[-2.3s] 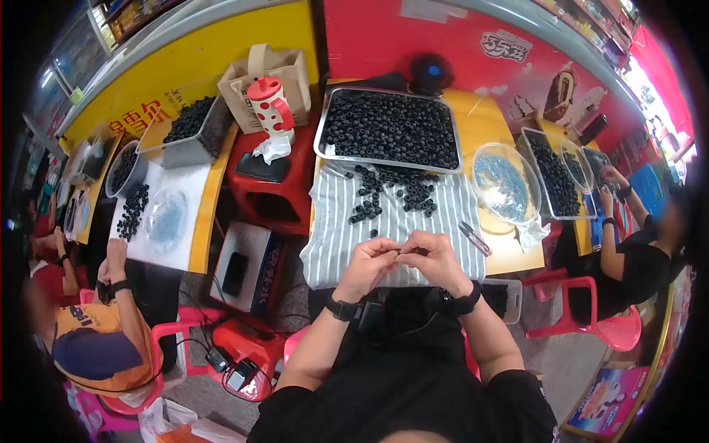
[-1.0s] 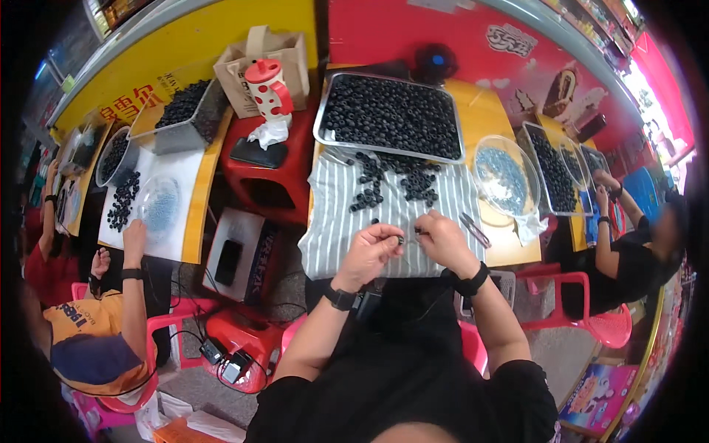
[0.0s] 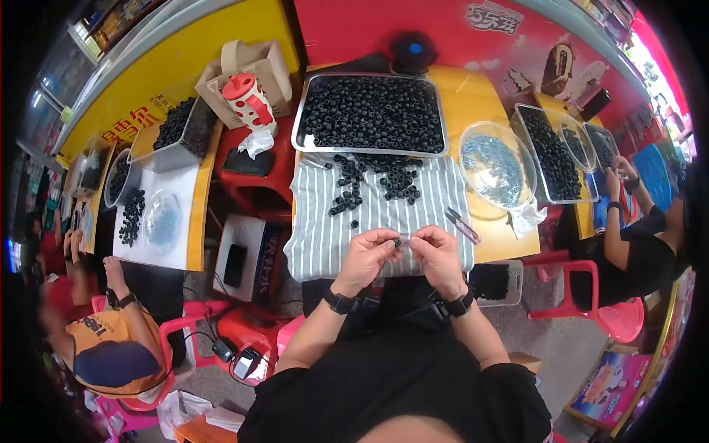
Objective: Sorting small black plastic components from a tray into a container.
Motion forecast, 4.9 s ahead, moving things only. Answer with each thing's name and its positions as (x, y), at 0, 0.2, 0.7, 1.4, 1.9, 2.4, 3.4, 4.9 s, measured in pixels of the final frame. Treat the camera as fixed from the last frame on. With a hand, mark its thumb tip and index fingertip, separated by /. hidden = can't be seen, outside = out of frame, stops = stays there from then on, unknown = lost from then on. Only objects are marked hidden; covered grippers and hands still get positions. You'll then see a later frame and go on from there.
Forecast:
left hand: (390, 244)/(398, 236) (392, 243)/(398, 234) (393, 245)/(399, 236) (391, 249)/(398, 231) (387, 243)/(397, 228) (393, 299)/(393, 302) (382, 231)/(386, 223) (382, 234)/(388, 225)
right hand: (414, 240)/(413, 238) (408, 245)/(409, 242) (400, 250)/(405, 248) (394, 259)/(392, 247) (492, 209)/(495, 201) (399, 232)/(394, 221) (407, 198)/(397, 174) (402, 193)/(390, 183)

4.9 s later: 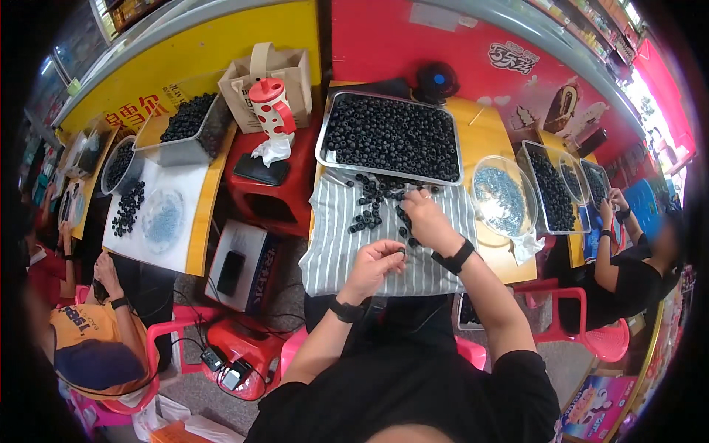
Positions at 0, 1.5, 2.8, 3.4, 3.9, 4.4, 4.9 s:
small black plastic ring: (401, 250) (396, 248) (394, 247) (383, 236) (406, 240) (405, 256) (404, 260)
left hand: (398, 255)/(403, 247) (392, 253)/(397, 244) (385, 250)/(391, 242) (386, 244)/(386, 232) (407, 247)/(405, 235) (398, 259)/(404, 248) (397, 260)/(407, 253)
right hand: (416, 217)/(406, 207) (436, 242)/(435, 240) (461, 229)/(456, 223) (481, 208)/(482, 208) (465, 233)/(464, 230) (452, 257)/(453, 252) (446, 258)/(447, 258)

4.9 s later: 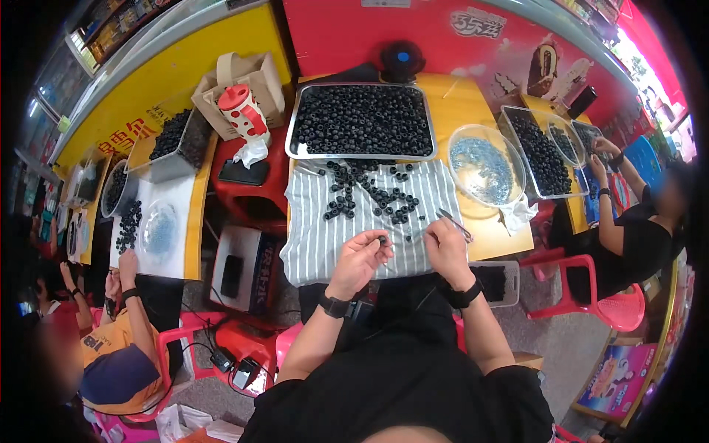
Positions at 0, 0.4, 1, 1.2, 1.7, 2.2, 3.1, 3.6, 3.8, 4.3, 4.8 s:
small black plastic ring: (382, 240) (381, 238) (385, 241) (387, 244) (389, 249) (387, 243) (388, 245) (389, 245) (390, 247) (390, 247) (389, 254)
tiny dark insert: (408, 238) (408, 238) (408, 238) (408, 238) (408, 238) (408, 238) (404, 243) (396, 247) (393, 247) hidden hidden
right hand: (429, 235)/(430, 235) (436, 232)/(434, 232) (395, 247)/(396, 245) (396, 245)/(396, 244) (396, 254)/(397, 253) (427, 237)/(427, 232) (409, 245)/(409, 242) (401, 252)/(403, 247) (400, 252)/(401, 247) (394, 254)/(396, 250) (391, 260)/(384, 246)

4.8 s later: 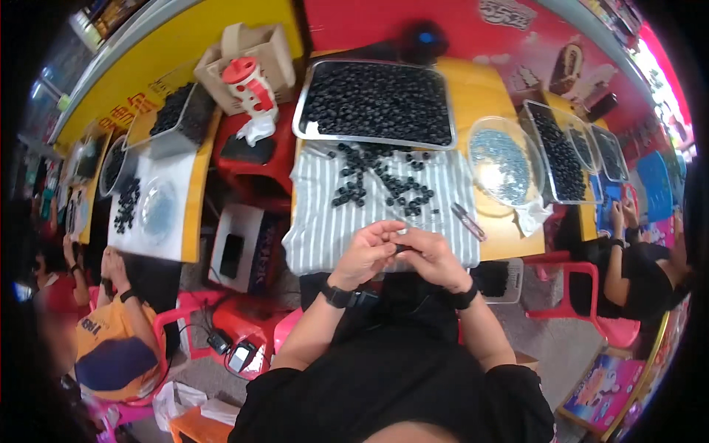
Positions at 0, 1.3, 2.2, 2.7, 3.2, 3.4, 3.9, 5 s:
small black plastic ring: hidden (423, 207) (387, 236) (395, 231) (397, 237) (400, 238) (401, 238) (395, 232)
left hand: (395, 244)/(403, 224) (391, 236)/(403, 226) (386, 240)/(393, 235) (391, 239)/(400, 225) (394, 245)/(401, 230) (396, 243)/(403, 230) (392, 237)/(402, 230) (390, 234)/(397, 224)
right hand: (401, 254)/(395, 239) (429, 213)/(428, 206) (439, 225)/(439, 219) (440, 228)/(437, 219) (448, 234)/(446, 228) (431, 242)/(429, 236) (409, 249)/(410, 247) (442, 224)/(444, 217)

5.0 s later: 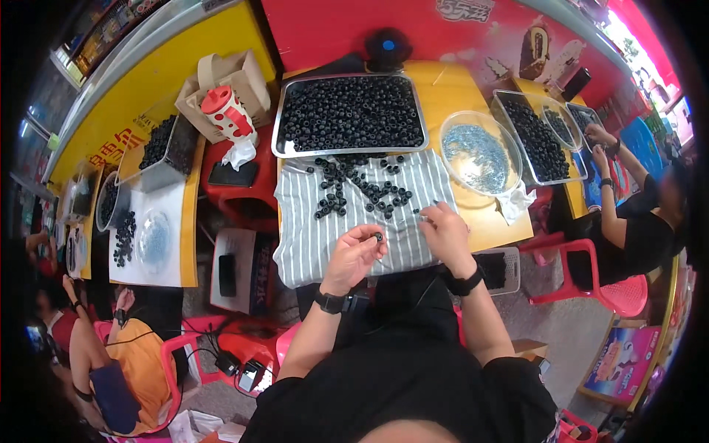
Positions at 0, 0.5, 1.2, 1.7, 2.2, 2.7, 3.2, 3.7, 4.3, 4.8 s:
small black plastic ring: (378, 237) (374, 240) (381, 241) (383, 243) (383, 244) (386, 248) (380, 252) (400, 251) hidden hidden
tiny dark insert: (417, 210) (410, 211) (386, 242) hidden hidden hidden hidden hidden hidden hidden
right hand: (425, 224)/(425, 217) (416, 214)/(416, 212) (388, 248)/(390, 244) (387, 252)/(390, 249) (386, 252)/(390, 248) (387, 257)/(382, 241) (382, 259)/(377, 248) (400, 260)/(399, 248) (551, 168)/(557, 160) (426, 206)/(422, 199)

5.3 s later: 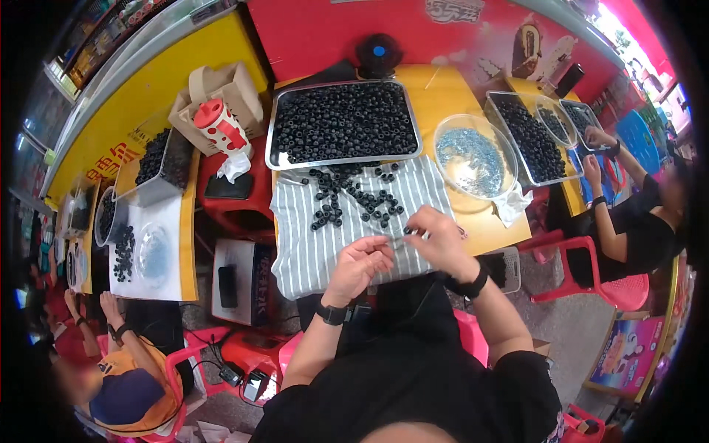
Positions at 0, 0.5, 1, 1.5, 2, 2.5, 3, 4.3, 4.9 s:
small black plastic ring: (408, 230) (380, 247) (376, 249) (378, 249) (380, 250) (385, 255) (387, 259) (379, 248) (375, 248)
left hand: (378, 254)/(386, 239) (373, 248)/(381, 242) (369, 248)/(376, 241) (371, 249)/(380, 242) (373, 252)/(381, 244) (378, 259)/(385, 251) (382, 265)/(388, 257) (373, 249)/(381, 240) (369, 248)/(376, 242)
right hand: (408, 239)/(412, 230) (445, 361)/(436, 349) (510, 436)/outside (466, 250)/(468, 249) (417, 233)/(416, 231) (387, 260)/(392, 261) (388, 263)/(397, 261) (385, 188)/(384, 189) (426, 227)/(421, 222)

